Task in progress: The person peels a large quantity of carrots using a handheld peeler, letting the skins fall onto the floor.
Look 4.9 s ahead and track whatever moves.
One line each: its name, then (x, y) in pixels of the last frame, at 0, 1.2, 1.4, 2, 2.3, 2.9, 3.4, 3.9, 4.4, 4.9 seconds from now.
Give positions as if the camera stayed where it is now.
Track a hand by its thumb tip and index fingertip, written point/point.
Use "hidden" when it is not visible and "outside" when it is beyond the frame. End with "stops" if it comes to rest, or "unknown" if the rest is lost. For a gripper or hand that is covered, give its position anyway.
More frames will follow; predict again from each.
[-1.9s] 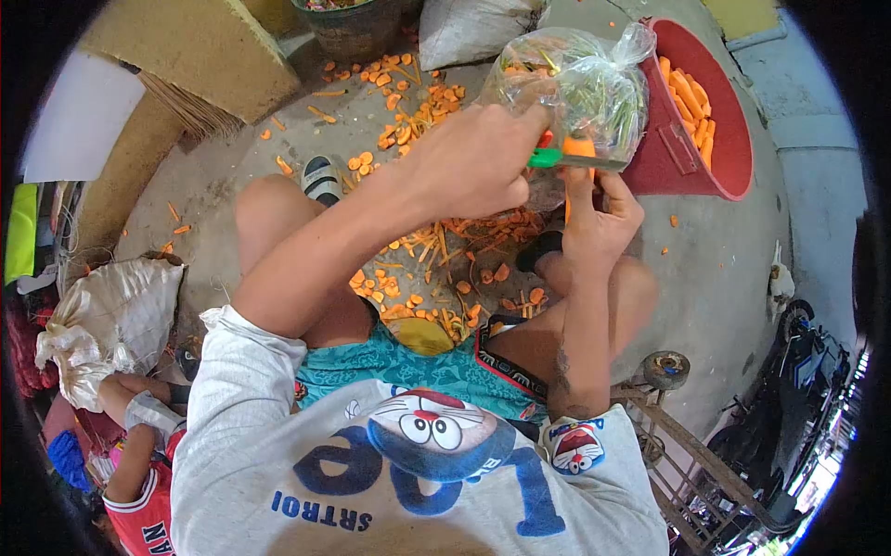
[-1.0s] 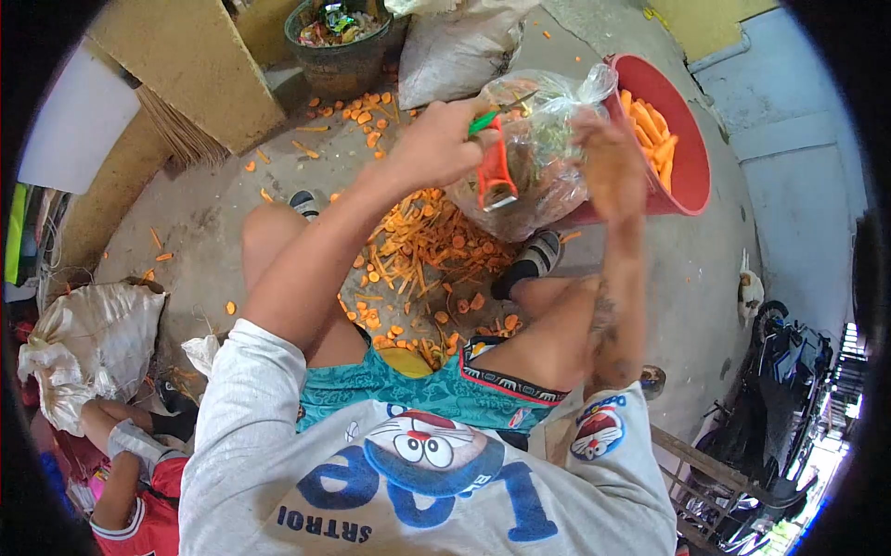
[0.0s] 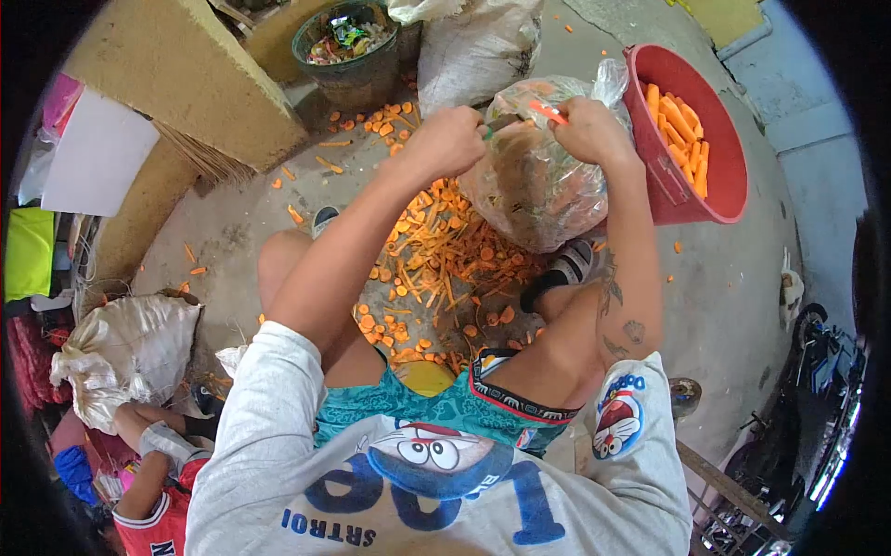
green-handled knife: (490, 126) (527, 170) (550, 193) (553, 235) (515, 155) (610, 170) (486, 92) (532, 67) (531, 145) (535, 130)
orange peeler: (548, 113) (573, 112) (579, 108) (646, 105) (623, 125) (666, 113) (695, 113) (573, 80) (617, 72) (653, 76)
clear plastic bag of carrots: (539, 167) (582, 194) (583, 196) (581, 179) (587, 183) (595, 188) (592, 169) (546, 153) (557, 157) (553, 158)
knotted top piece of plastic bag: (610, 83) (610, 83) (610, 83) (611, 88) (617, 87) (625, 91) (641, 99) (631, 91) (630, 143) (627, 118)
left hand: (481, 130)/(474, 128) (535, 164)/(530, 167) (559, 177)/(556, 177) (566, 232)/(561, 224) (510, 167)/(504, 148) (592, 168)/(594, 153) (478, 100)/(470, 98) (529, 61)/(515, 58) (507, 136)/(510, 132) (527, 127)/(530, 120)
right hand: (560, 126)/(562, 119) (580, 131)/(589, 127) (590, 131)/(596, 127) (642, 113)/(637, 115) (603, 128)/(627, 136) (659, 129)/(663, 112) (666, 110)/(682, 90) (585, 88)/(581, 77) (612, 78)/(614, 60) (637, 74)/(647, 74)

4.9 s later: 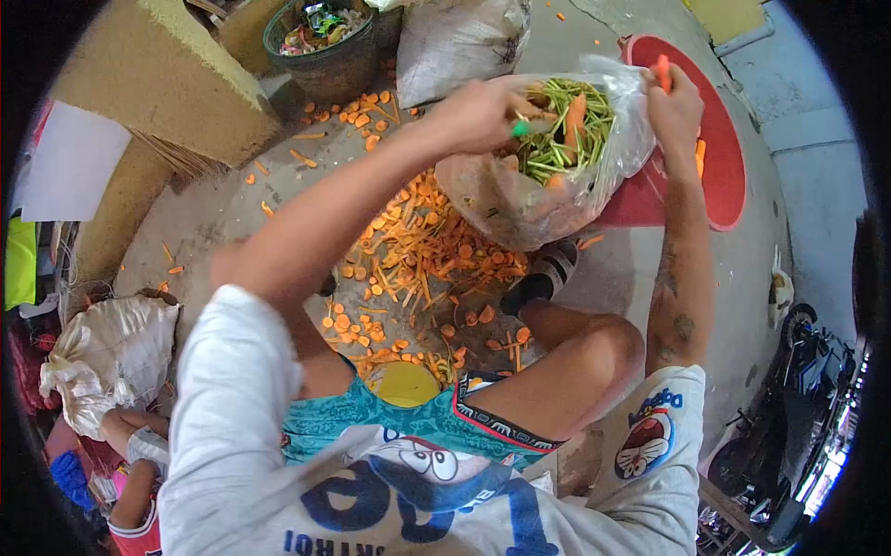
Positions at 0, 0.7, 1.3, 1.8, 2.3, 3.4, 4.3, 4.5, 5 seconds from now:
green-handled knife: (526, 128) (560, 47) (559, 65) (581, 118) (589, 115) (626, 159) (616, 179) (590, 169) (497, 143)
orange peeler: (663, 74) (594, 69) (642, 75) (704, 118) (716, 159) (733, 236) (740, 271) (740, 269) (670, 278)
knotted top piece of plastic bag: (631, 118) (632, 141) (631, 139) (651, 145) (652, 163) (679, 211) (682, 241) (681, 244) (620, 264)
left hand: (517, 125)/(521, 117) (548, 50)/(542, 42) (553, 67)/(546, 59) (571, 130)/(566, 119) (574, 143)/(569, 137) (614, 164)/(607, 155) (587, 188)/(590, 180) (584, 244)/(593, 232) (468, 159)/(465, 141)
right hand: (645, 69)/(656, 70) (599, 82)/(607, 68) (637, 80)/(641, 74) (690, 111)/(691, 109) (694, 146)/(690, 140) (718, 217)/(714, 217) (731, 249)/(727, 249) (728, 246)/(727, 246) (655, 267)/(673, 253)

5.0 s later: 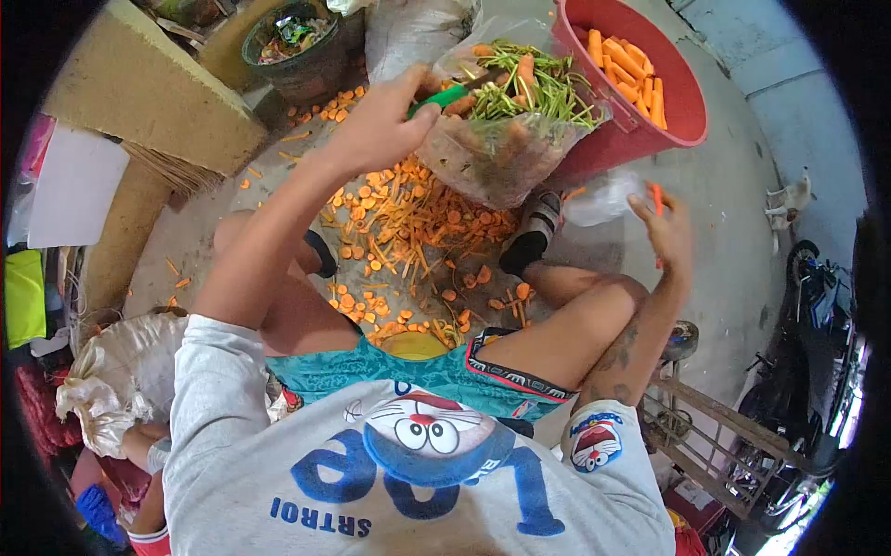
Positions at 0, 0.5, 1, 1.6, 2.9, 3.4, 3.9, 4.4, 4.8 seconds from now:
green-handled knife: (459, 92) (400, 89) (414, 87) (391, 73) (287, 62) (332, 60) (373, 65) (344, 73) (355, 78)
orange peeler: (656, 206) (462, 110) (408, 101) (384, 97) (327, 86) (384, 76) (428, 117) (404, 92) (370, 73)
thick carrot: hidden hidden hidden hidden (462, 83) (458, 122) (469, 148) (471, 145) (455, 142)
clear plastic bag of carrots: (512, 118) (512, 118) (493, 114) (490, 110) (432, 114) stops
knotted top piece of plastic bag: (604, 199) (442, 210) (442, 210) (442, 210) (442, 210) (442, 210) (442, 210) (442, 210) hidden
left hand: (436, 108)/(432, 96) (444, 132)/(433, 98) (405, 116)/(408, 72) (373, 103)/(377, 76) (316, 78)/(313, 67) (372, 59)/(374, 66) (427, 93)/(421, 86) (392, 62)/(382, 64) (366, 55)/(359, 54)
right hand: (638, 196)/(654, 183) (478, 60)/(447, 58) (521, 147)/(521, 144) (451, 180)/(459, 141) (479, 94)/(486, 70) (466, 106)/(442, 97) (481, 116)/(452, 104) (479, 116)/(454, 107) (472, 122)/(438, 112)

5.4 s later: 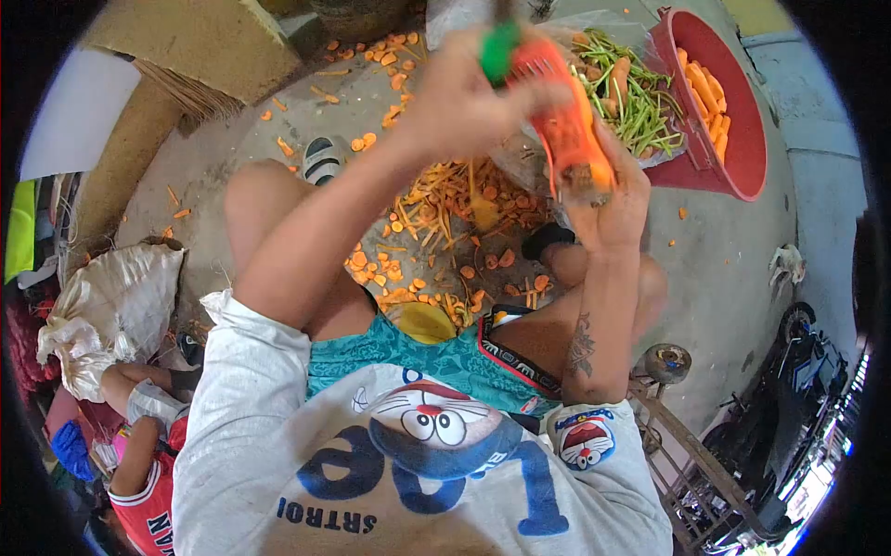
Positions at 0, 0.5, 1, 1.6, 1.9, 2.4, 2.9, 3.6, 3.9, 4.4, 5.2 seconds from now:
green-handled knife: (498, 44) (473, 32) (482, 50) (494, 72) (454, 40) (473, 53) (402, 10) (438, 26) (503, 78) (507, 114) (597, 140)
orange peeler: (560, 114) (547, 99) (496, 29) (563, 139) (528, 88) (546, 113) (510, 39) (525, 75) (500, 131) (475, 185) (548, 192)
thick carrot: (593, 146) (587, 160) (579, 150) (594, 154) (586, 142) (586, 152) (580, 148) (586, 155) (589, 144) (604, 167) (610, 152)
left hand: (559, 60)/(541, 54) (550, 85)/(537, 61) outside (567, 112)/(555, 87) (515, 50)/(497, 32) (550, 91)/(540, 74) outside (527, 60)/(514, 45) (509, 90)/(498, 68) (486, 133)/(476, 124) (548, 142)/(574, 97)
right hand: (610, 123)/(574, 92) (610, 137)/(570, 108) (609, 143)/(567, 120) (613, 139)/(585, 117) (614, 143)/(576, 124) (614, 144)/(589, 118) (611, 144)/(571, 116) (614, 158)/(575, 125) (602, 144)/(593, 130) (604, 188)/(621, 143) (601, 144)/(609, 144)

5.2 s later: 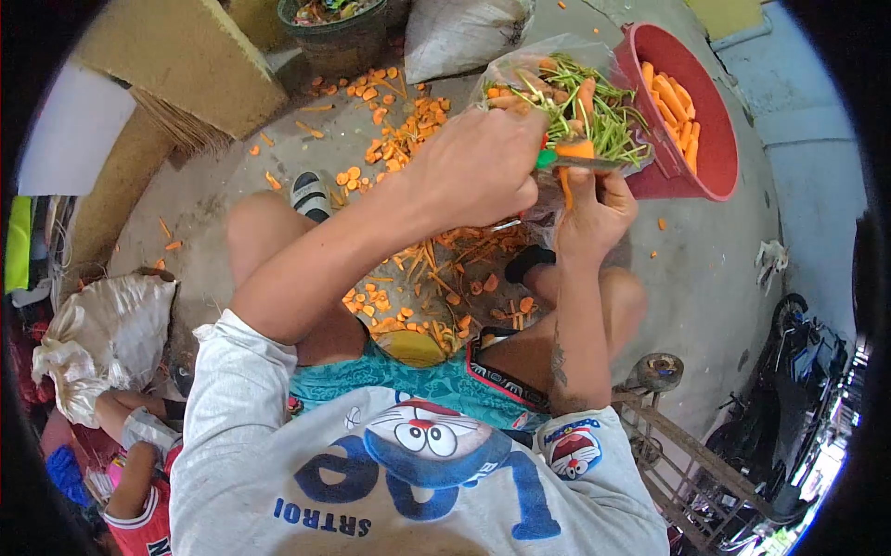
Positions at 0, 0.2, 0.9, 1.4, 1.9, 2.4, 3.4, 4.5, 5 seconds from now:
green-handled knife: (560, 160) (527, 137) (451, 78) (421, 46) (502, 93) (432, 54) (451, 81) (457, 108) (432, 76)
orange peeler: (518, 211) (475, 206) (422, 143) (417, 102) (482, 135) (496, 104) (521, 139) (525, 155) (510, 125)
long carrot: hidden hidden hidden (569, 50) (565, 124) (548, 138) (554, 180) (562, 172) (559, 182)
left hand: (515, 166)/(536, 123) (491, 150)/(496, 124) (421, 99)/(418, 88) (408, 62)/(404, 52) (479, 102)/(476, 83) (499, 76)/(487, 72) (508, 90)/(494, 71) (532, 138)/(518, 111) (515, 99)/(496, 80)
right hand: (563, 163)/(572, 162) (570, 184)/(571, 165) (520, 110)/(514, 97) (559, 87)/(557, 72) (566, 112)/(546, 96) (567, 131)/(543, 102) (570, 145)/(534, 116) (578, 137)/(549, 120) (584, 154)/(547, 129)

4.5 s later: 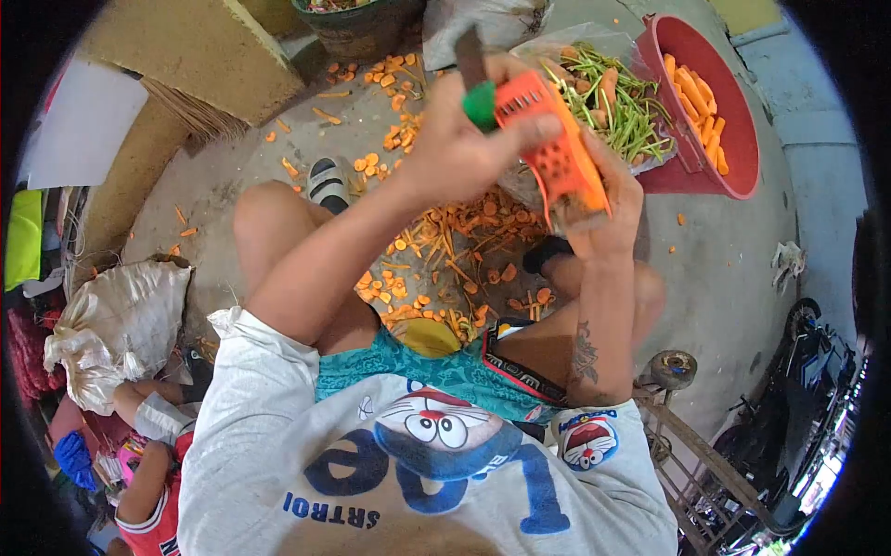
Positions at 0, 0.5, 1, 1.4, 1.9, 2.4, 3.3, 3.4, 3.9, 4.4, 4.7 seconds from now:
green-handled knife: (477, 95) (451, 62) (389, 25) (391, 26) (380, 25) (437, 66) (385, 19) (467, 67) (492, 102) (534, 138) (470, 94)
orange peeler: (548, 146) (533, 113) (479, 45) (480, 44) (469, 39) (517, 104) (457, 35) (483, 100) (469, 163) (525, 120) (446, 157)
long carrot: (586, 164) (583, 174) (567, 156) (568, 156) (569, 149) (575, 146) (566, 155) (569, 151) (589, 167) (566, 160) (670, 143)
left hand: (556, 128)/(542, 99) (538, 87)/(518, 67) (464, 11)/(448, 14) (471, 19)/(455, 18) (458, 26)/(441, 15) (527, 90)/(508, 64) (450, 11)/(436, 2) (480, 77)/(469, 61) (480, 118)/(473, 104) (503, 147)/(512, 116) (449, 112)/(440, 100)
right hand: (603, 128)/(572, 110) (608, 146)/(571, 119) (595, 145)/(556, 124) (595, 146)/(557, 123) (598, 154)/(553, 127) (609, 169)/(568, 139) (593, 148)/(544, 122) (594, 144)/(549, 123) (619, 152)/(597, 115) (562, 147)/(564, 142) (699, 123)/(662, 112)

